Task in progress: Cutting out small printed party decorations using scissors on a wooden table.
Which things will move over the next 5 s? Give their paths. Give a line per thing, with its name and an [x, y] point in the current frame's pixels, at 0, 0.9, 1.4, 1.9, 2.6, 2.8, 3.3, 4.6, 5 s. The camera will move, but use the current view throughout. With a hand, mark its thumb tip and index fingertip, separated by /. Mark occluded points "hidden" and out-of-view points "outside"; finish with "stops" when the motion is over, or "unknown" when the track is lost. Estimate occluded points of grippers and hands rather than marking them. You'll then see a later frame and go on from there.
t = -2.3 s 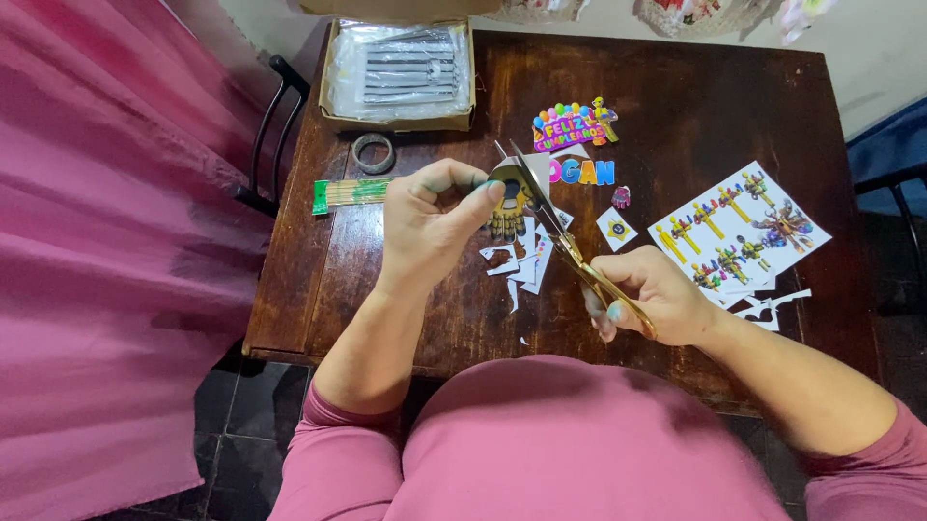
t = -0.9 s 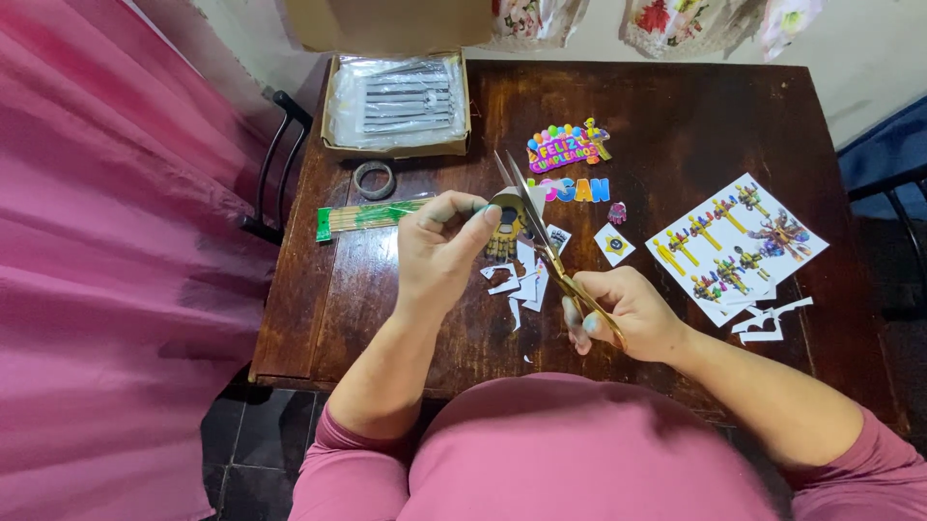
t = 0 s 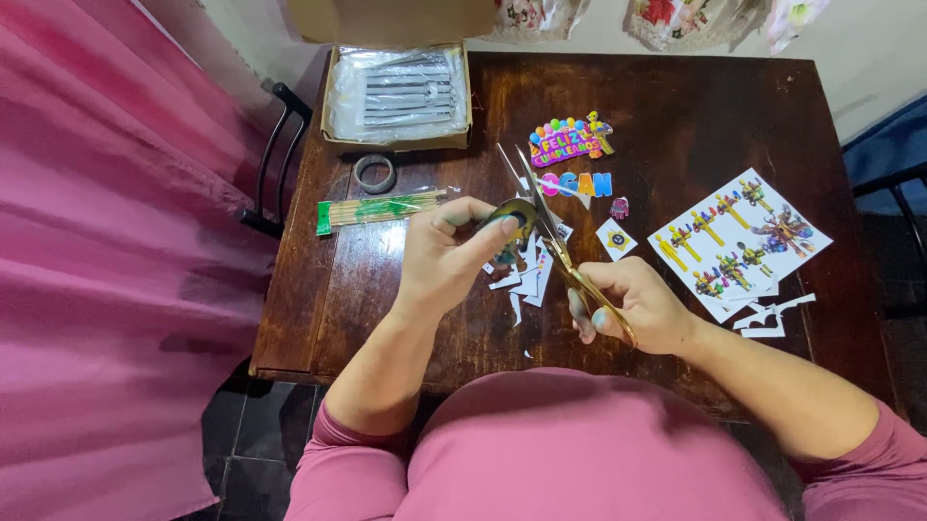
gold-handled scissors: [559, 252] [560, 251] [602, 261] [728, 284] [710, 281] [692, 268] [609, 256] [618, 281] [615, 264]
yellow robot hand paper cutout: [508, 227] [499, 211] [509, 217] [604, 189] [638, 197] stops
gray robot hand paper cutout: [561, 230] [561, 230] [561, 230] [561, 230] [561, 230] [554, 229] [586, 164] [616, 244] [632, 226]
left hand: [512, 224]/[512, 228] [500, 208]/[498, 212] [503, 217]/[502, 216] [607, 193]/[602, 196] [539, 253]/[517, 233] [537, 249]/[518, 234] [542, 195]/[543, 204] [559, 249]/[557, 237] [569, 246]/[572, 229]
right hand: [599, 324]/[586, 321] [594, 324]/[600, 321] [604, 291]/[618, 303] [725, 314]/[717, 323] [720, 309]/[709, 323] [702, 304]/[697, 315] [621, 310]/[626, 300] [686, 338]/[632, 339] [688, 340]/[626, 335]

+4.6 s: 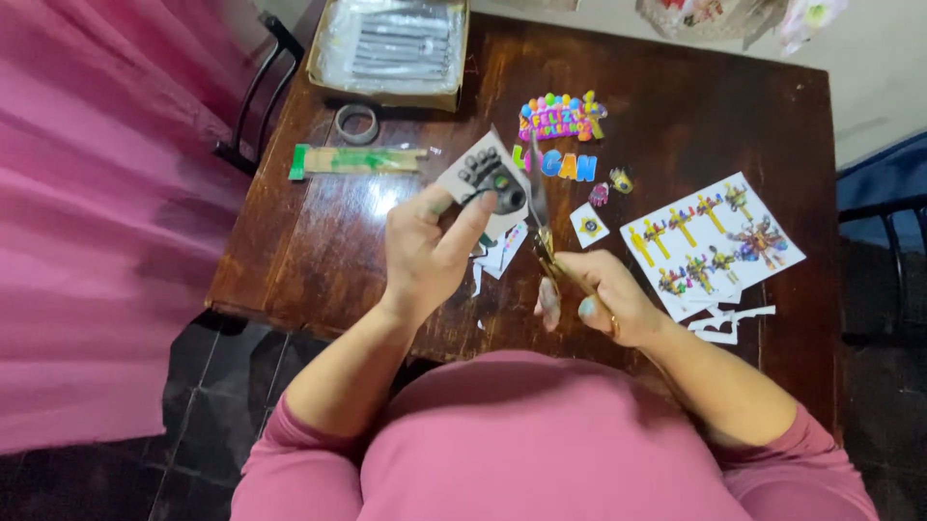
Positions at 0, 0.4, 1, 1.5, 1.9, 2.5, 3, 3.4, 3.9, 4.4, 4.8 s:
gray robot hand paper cutout: [491, 179] [508, 160] [506, 156] [510, 152] [525, 176] [515, 186] [528, 193] [523, 194] [515, 199] stops
left hand: [487, 198]/[491, 187] [498, 196]/[506, 180] [484, 186]/[493, 171] [483, 181]/[491, 184] [499, 203]/[509, 196] [497, 212]/[506, 211] [513, 221]/[527, 220] [508, 218]/[520, 218] [499, 218]/[505, 225] [504, 220]/[517, 217] [499, 215]/[500, 220]
right hand: [588, 299]/[554, 300] [588, 301]/[549, 296] [579, 303]/[555, 298] [573, 305]/[555, 304] [577, 300]/[542, 292] [579, 302]/[554, 302] [580, 306]/[548, 304] [578, 311]/[555, 305] [579, 315]/[556, 310] [576, 313]/[557, 307] [588, 304]/[560, 298]

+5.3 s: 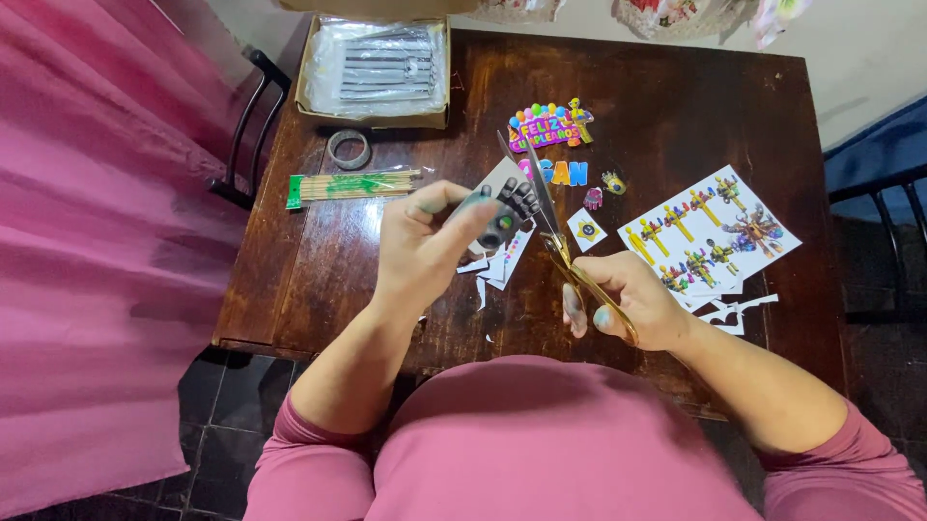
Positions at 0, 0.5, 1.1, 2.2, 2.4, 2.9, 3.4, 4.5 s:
gold-handled scissors: [559, 249] [556, 253] [562, 256] [564, 253] [563, 256] [562, 261] [560, 266] [576, 261]
gray robot hand paper cutout: [507, 211] [498, 191] [513, 219] [502, 199] [500, 199] [493, 192] [495, 196] [561, 228]
left hand: [489, 209]/[490, 215] [475, 205]/[472, 213] [508, 249]/[496, 255] [488, 214]/[488, 215] [483, 211]/[485, 206] [470, 185]/[468, 190] [474, 185]/[467, 183] [555, 252]/[546, 286]
right hand: [602, 320]/[577, 313] [601, 324]/[584, 319] [609, 325]/[583, 327] [603, 328]/[584, 319] [604, 330]/[589, 325] [609, 334]/[606, 323] [613, 340]/[617, 324] [608, 319]/[548, 306]

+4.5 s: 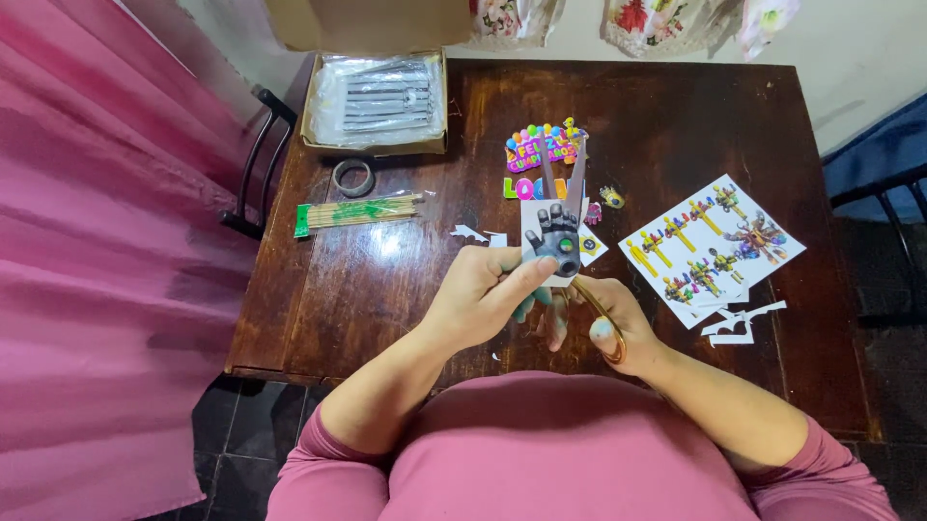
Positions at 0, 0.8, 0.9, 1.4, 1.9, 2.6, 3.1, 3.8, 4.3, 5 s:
gold-handled scissors: [571, 272] [568, 251] [568, 251] [569, 251] [558, 262] [557, 270] [568, 275] [560, 285] [561, 287] [569, 266]
gray robot hand paper cutout: [555, 240] [524, 222] [522, 221] [505, 207] [484, 204] [482, 207] [530, 249] [544, 249] [545, 249] [512, 235]
left hand: [549, 264]/[543, 297] [498, 223]/[511, 237] [495, 221]/[506, 234] [477, 222]/[473, 227] [462, 190]/[461, 191] [460, 191]/[459, 194] [508, 254]/[509, 253] [544, 280]/[541, 289] [548, 283]/[545, 294] [482, 233]/[486, 234]
right hand: [602, 328]/[547, 318] [598, 325]/[574, 318] [598, 321]/[577, 314] [606, 322]/[595, 317] [606, 336]/[604, 330] [598, 345]/[605, 335] [636, 335]/[587, 345] [607, 328]/[562, 331] [587, 335]/[558, 330] [610, 341]/[594, 333]

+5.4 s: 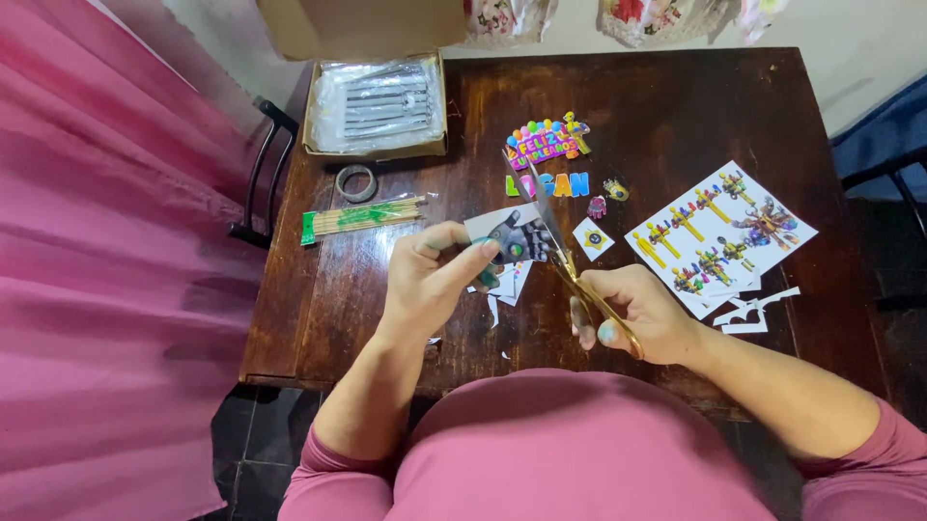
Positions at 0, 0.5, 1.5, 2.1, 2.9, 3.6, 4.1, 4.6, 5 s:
gold-handled scissors: [565, 260] [564, 265] [545, 263] [541, 259] [546, 262] [543, 268] [544, 263] [554, 268] [558, 266]
gray robot hand paper cutout: [517, 240] [496, 221] [498, 217] [500, 222] [516, 232] [532, 224] [528, 230] [539, 244] [523, 247]
left hand: [490, 246]/[493, 249] [472, 200]/[472, 202] [480, 222]/[479, 225] [485, 227]/[484, 232] [494, 232]/[494, 234] [503, 237]/[507, 244] [487, 230]/[492, 236] [521, 259]/[520, 264] [495, 251]/[494, 253]
right hand: [609, 334]/[588, 327] [611, 334]/[605, 331] [603, 325]/[585, 334] [595, 320]/[575, 334] [595, 314]/[576, 329] [593, 311]/[561, 324] [585, 317]/[569, 328] [594, 315]/[565, 314] [600, 323]/[581, 324]

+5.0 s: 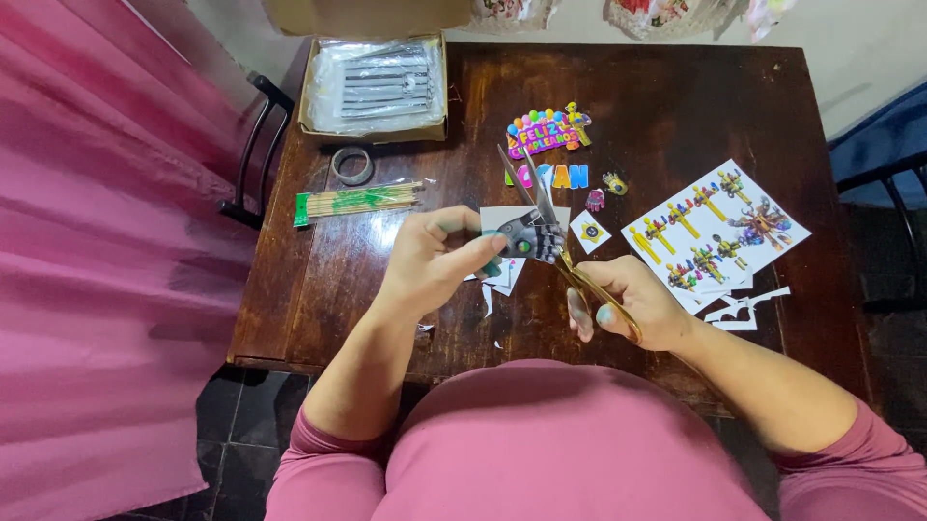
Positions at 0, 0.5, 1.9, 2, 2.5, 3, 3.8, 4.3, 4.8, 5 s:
gold-handled scissors: [562, 258] [555, 258] [544, 257] [541, 258] [545, 261] [552, 260] [550, 264] [547, 267] [548, 236] [616, 243]
gray robot hand paper cutout: [527, 237] [494, 221] [509, 226] [504, 230] [493, 229] [505, 244] [501, 242] [483, 236] [478, 197] [469, 190]
left hand: [499, 240]/[497, 243] [481, 210]/[479, 207] [500, 235]/[501, 237] [496, 235]/[499, 236] [486, 231]/[488, 236] [497, 245]/[495, 247] [489, 239]/[492, 239] [476, 228]/[478, 230] [475, 190]/[472, 197] [468, 182]/[466, 187]
right hand: [604, 315]/[582, 317] [601, 323]/[589, 327] [585, 319]/[567, 331] [583, 320]/[570, 330] [587, 326]/[578, 327] [597, 324]/[583, 323] [594, 329]/[585, 331] [583, 327]/[588, 329] [549, 251]/[559, 267] [612, 255]/[609, 269]

